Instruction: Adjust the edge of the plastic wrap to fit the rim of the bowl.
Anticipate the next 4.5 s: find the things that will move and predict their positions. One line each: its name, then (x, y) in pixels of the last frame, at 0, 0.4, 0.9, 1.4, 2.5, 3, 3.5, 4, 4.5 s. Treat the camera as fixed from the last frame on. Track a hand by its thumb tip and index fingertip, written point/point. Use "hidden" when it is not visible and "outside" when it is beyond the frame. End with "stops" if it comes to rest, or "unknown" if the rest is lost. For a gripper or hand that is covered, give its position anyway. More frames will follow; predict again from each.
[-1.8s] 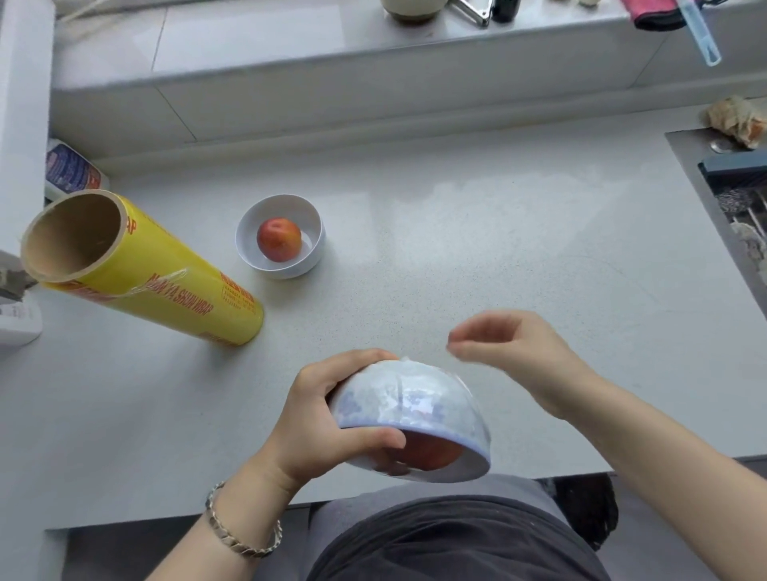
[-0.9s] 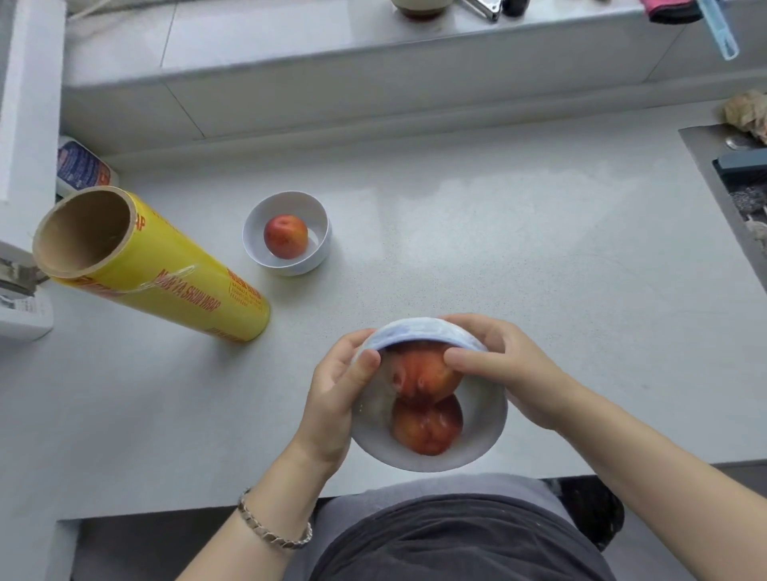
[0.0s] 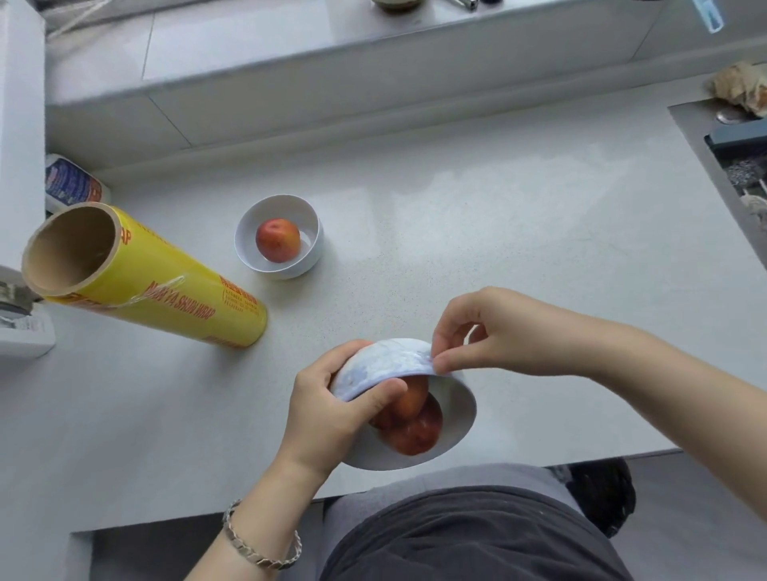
blue-patterned bowl with two apples: (404, 404) (404, 422) (400, 421) (405, 421) (406, 406) (417, 406) (407, 387) (411, 401) (444, 315)
left hand: (404, 391)/(387, 352) (407, 415)/(401, 363) (401, 412)/(390, 365) (404, 403)/(405, 365) (402, 400)/(400, 345) (395, 399)/(402, 343) (381, 350)/(386, 336) (388, 361)/(394, 344) (376, 258)/(395, 285)
right hand: (423, 367)/(428, 366) (428, 365)/(445, 377) (404, 383)/(415, 386) (415, 366)/(432, 378) (380, 317)/(395, 337) (416, 344)/(430, 341) (434, 319)/(398, 313) (395, 332)/(373, 338) (492, 291)/(466, 312)

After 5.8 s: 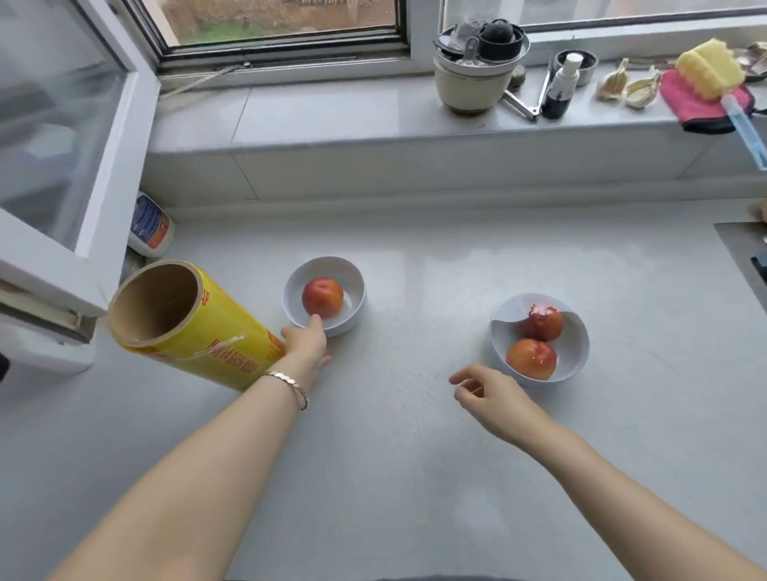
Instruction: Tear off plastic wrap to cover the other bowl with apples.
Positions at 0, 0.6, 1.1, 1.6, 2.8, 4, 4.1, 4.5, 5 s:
white bowl with one apple: (325, 296) (367, 379) (415, 449) stops
yellow roll of plastic wrap: (204, 332) (204, 332) (204, 332) (242, 343) (365, 483) (352, 440) (358, 438) (356, 422) (356, 403)
clear sheet of plastic wrap: hidden hidden hidden hidden (461, 383) (442, 377) (443, 379) (418, 390) (412, 399)
left hand: (317, 316)/(299, 324) (349, 404)/(336, 362) (269, 388)/(183, 390) (272, 332)/(218, 298) (383, 475)/(380, 420) (388, 418)/(357, 374) (399, 417)/(359, 373) (378, 390)/(355, 368) (378, 371)/(346, 353)
right hand: (459, 385)/(447, 381) (473, 403)/(460, 403) (458, 411)/(445, 409) (334, 385)/(332, 367) (469, 378)/(469, 389) (455, 378)/(453, 399) (449, 376)/(445, 399) (415, 420)/(409, 439) (390, 462)/(402, 476)

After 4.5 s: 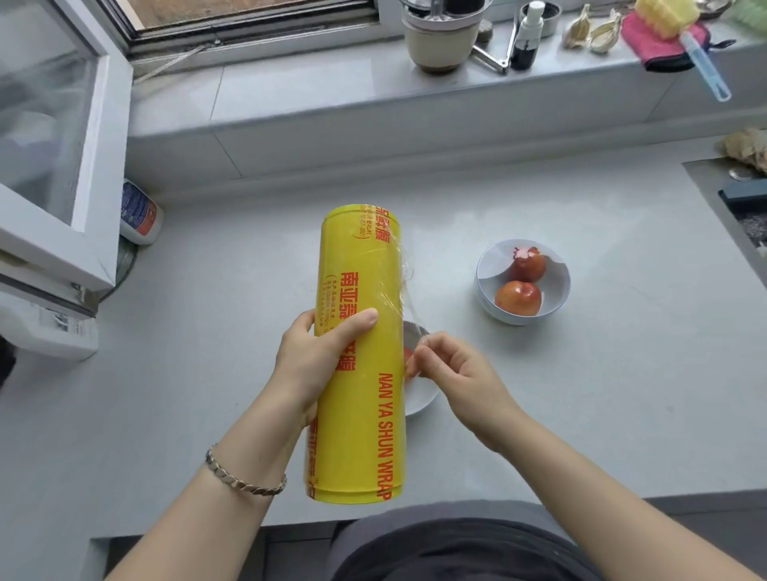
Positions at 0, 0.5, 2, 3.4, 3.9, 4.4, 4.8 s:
yellow roll of plastic wrap: (358, 351) (357, 337) (413, 359) (356, 350) (355, 348) (360, 350) (347, 364)
clear sheet of plastic wrap: (412, 317) (408, 323) (463, 362) (418, 380) (410, 376) (409, 371) (407, 369)
left hand: (376, 314)/(353, 309) (374, 300)/(343, 298) (431, 377)/(382, 320) (402, 359)/(323, 299) (402, 356)/(327, 296) (374, 330)/(321, 300) (372, 345)/(330, 332)
right hand: (412, 346)/(408, 360) (392, 381)/(404, 391) (451, 365)/(465, 376) (465, 384)/(471, 396) (446, 406)/(471, 413) (435, 360)/(430, 373) (442, 359)/(441, 377)

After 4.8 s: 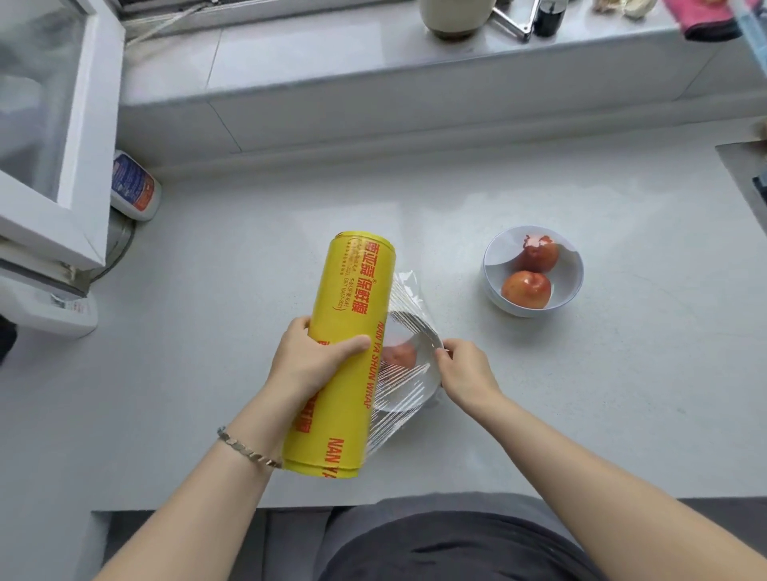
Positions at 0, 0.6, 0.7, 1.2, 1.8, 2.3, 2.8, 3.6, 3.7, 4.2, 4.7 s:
white bowl with one apple: (399, 359) (422, 352) (423, 352) (439, 362) (408, 370) stops
yellow roll of plastic wrap: (343, 353) (340, 364) (341, 364) (318, 380) (315, 392) (314, 392) (312, 393) (304, 398) stops
clear sheet of plastic wrap: (405, 359) (417, 352) (419, 352) (421, 357) (409, 369) (411, 365) (411, 366) (393, 379) stops
left hand: (369, 336)/(326, 319) (346, 353)/(312, 333) (361, 353)/(328, 336) (350, 365)/(281, 337) (346, 353)/(330, 305) (344, 290)/(349, 295) (336, 299)/(342, 311) (325, 309)/(283, 297) (324, 309)/(281, 299) stops
right hand: (442, 350)/(440, 369) (472, 346)/(474, 364) (473, 344)/(473, 362) (495, 352)/(496, 370) (387, 308)/(385, 284) (347, 290)/(358, 304) (372, 289)/(374, 306) (325, 325)/(340, 340) (328, 325)/(344, 339) (356, 332)/(334, 335) (321, 359)/(324, 367)

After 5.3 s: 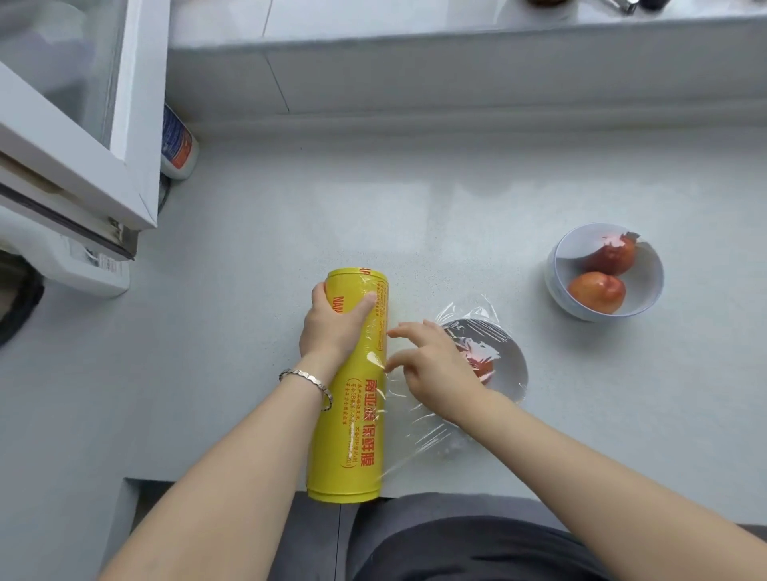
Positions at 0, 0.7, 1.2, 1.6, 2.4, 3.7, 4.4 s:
yellow roll of plastic wrap: (351, 383) (349, 384) (350, 384) (355, 352) (352, 348) (333, 348) (332, 348)
left hand: (372, 290)/(327, 279) (369, 290)/(327, 281) (383, 354)/(325, 322) (373, 322)/(337, 316) (366, 316)/(322, 311) (357, 320)/(312, 305) (354, 320)/(313, 306)
right hand: (405, 367)/(388, 380) (397, 367)/(384, 357) (365, 393)/(379, 394) (373, 357)/(375, 360) (371, 388)/(383, 374) (345, 409)/(363, 404) (387, 429)/(395, 422)

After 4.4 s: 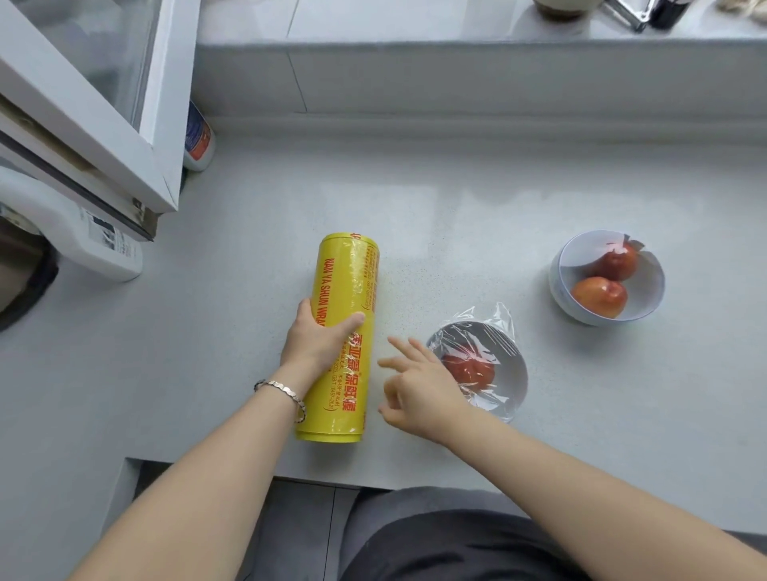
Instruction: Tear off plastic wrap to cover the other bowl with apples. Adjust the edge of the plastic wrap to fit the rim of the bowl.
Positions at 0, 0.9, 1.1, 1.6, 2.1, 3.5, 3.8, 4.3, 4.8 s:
yellow roll of plastic wrap: (339, 337) (384, 286) (427, 298) (376, 259) (334, 197) stops
clear sheet of plastic wrap: (469, 367) (508, 372) (508, 372) (508, 372) (508, 372) (525, 370) (524, 362) (507, 347) (493, 325)
left hand: (362, 311)/(322, 297) (364, 209)/(370, 240) (422, 223)/(410, 236) (420, 257)/(364, 214) (391, 224)/(309, 200) (431, 321)/(437, 331) (428, 313)/(433, 327) (418, 327)/(413, 342) (402, 287)/(406, 303)
right hand: (389, 420)/(398, 412) (354, 297)/(416, 234) (402, 234)/(422, 228) (475, 248)/(461, 269) (510, 341)/(500, 336) (502, 322)/(500, 327) (492, 311)/(496, 317) (488, 314)/(503, 330) (475, 278)/(487, 294)

